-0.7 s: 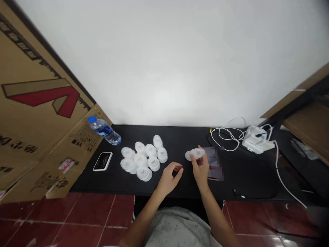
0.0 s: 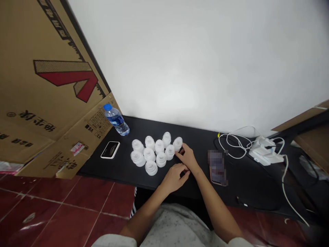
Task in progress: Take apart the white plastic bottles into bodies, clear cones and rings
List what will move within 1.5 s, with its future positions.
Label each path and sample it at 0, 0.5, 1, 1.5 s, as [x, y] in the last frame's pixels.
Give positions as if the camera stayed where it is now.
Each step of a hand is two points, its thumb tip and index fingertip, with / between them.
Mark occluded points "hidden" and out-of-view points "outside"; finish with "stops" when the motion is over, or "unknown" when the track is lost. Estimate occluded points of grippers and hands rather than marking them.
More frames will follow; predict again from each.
left hand: [189, 172]/[190, 174] [188, 171]/[189, 175] [187, 174]/[192, 161] [187, 177]/[192, 162]
right hand: [176, 152]/[177, 144] [187, 157]/[186, 153] [193, 170]/[190, 160] [190, 174]/[189, 161]

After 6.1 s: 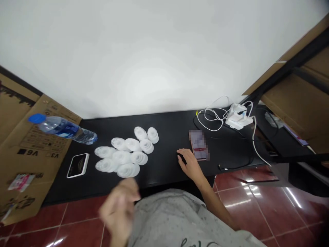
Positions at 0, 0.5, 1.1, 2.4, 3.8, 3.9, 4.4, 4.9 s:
right hand: [179, 156]/[175, 153] [166, 147]/[167, 131] [165, 144]/[161, 130] [162, 141]/[156, 131] [157, 144]/[156, 134] [156, 144]/[156, 134] [159, 142]/[159, 133] [154, 148]/[158, 132]

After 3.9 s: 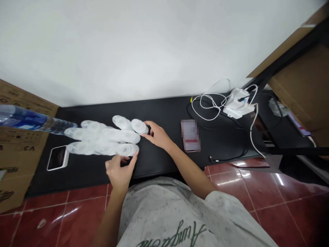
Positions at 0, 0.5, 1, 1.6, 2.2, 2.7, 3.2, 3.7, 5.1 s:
white plastic bottle body: [142, 128] [147, 127] [145, 130] [151, 153] [147, 166] [126, 174] [140, 160] [144, 164] [130, 164]
clear plastic cap: [136, 124] [141, 123] [139, 126] [157, 140] [159, 159] [179, 146] [148, 130] [149, 126] [149, 126]
translucent screw ring: hidden hidden hidden [157, 144] [157, 159] [132, 158] [144, 147] [152, 153] [169, 136]
clear cone nozzle: hidden hidden hidden hidden hidden [136, 149] [146, 140] [157, 148] [168, 133]
left hand: [135, 153]/[128, 162] [128, 146]/[123, 152] [133, 156]/[131, 154] [152, 160]/[149, 146] [147, 168]/[150, 161] [117, 174]/[128, 174] [141, 166]/[144, 155] [148, 166]/[145, 155] [133, 169]/[129, 159]
right hand: [142, 135]/[142, 125] [145, 133]/[146, 123] [140, 139]/[145, 122] [150, 153]/[153, 144] [164, 146]/[162, 147] [179, 137]/[180, 133] [153, 129]/[160, 118] [145, 156]/[153, 155] [161, 135]/[165, 131]

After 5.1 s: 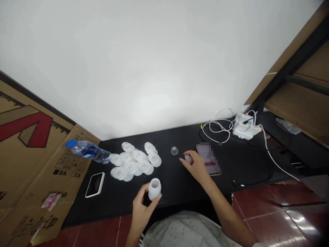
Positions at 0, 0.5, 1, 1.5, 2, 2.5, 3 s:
white plastic bottle body: [154, 190] [151, 180] stops
translucent screw ring: [188, 158] [178, 145] [180, 171] [179, 174] [179, 175] [179, 175] [179, 172]
clear cone nozzle: [187, 156] [177, 144] [179, 169] [179, 172] stops
left hand: [159, 194]/[153, 185] [155, 183]/[146, 177] [173, 181]/[172, 173] [177, 178]/[178, 167] [178, 179]/[179, 173] [178, 179]/[179, 173] [178, 176]/[179, 177]
right hand: [181, 158]/[183, 154] [177, 145]/[178, 144] [175, 174]/[175, 167] [183, 176]/[179, 169] [180, 175]/[180, 173] [182, 174]/[179, 170] [182, 175]/[177, 166]

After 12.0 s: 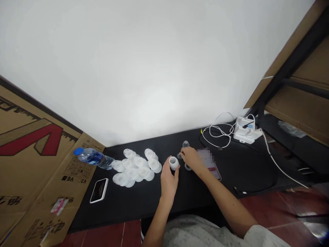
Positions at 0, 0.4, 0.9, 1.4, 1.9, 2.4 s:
white plastic bottle body: [174, 163] [175, 154] [174, 149] stops
translucent screw ring: [188, 167] [188, 167] [187, 164] [186, 157] stops
white plastic bottle with cap: [155, 165] [155, 165] [155, 165] [156, 165] [172, 173] [177, 182]
left hand: [176, 165]/[171, 156] [178, 157]/[173, 147] [175, 167]/[169, 156] [151, 170]/[149, 161] [169, 173]/[162, 164] [177, 187]/[175, 174]
right hand: [181, 153]/[182, 155] [186, 153]/[187, 154] [184, 165]/[184, 160] [186, 157]/[183, 150] [172, 181]/[170, 169] [176, 178]/[177, 170]

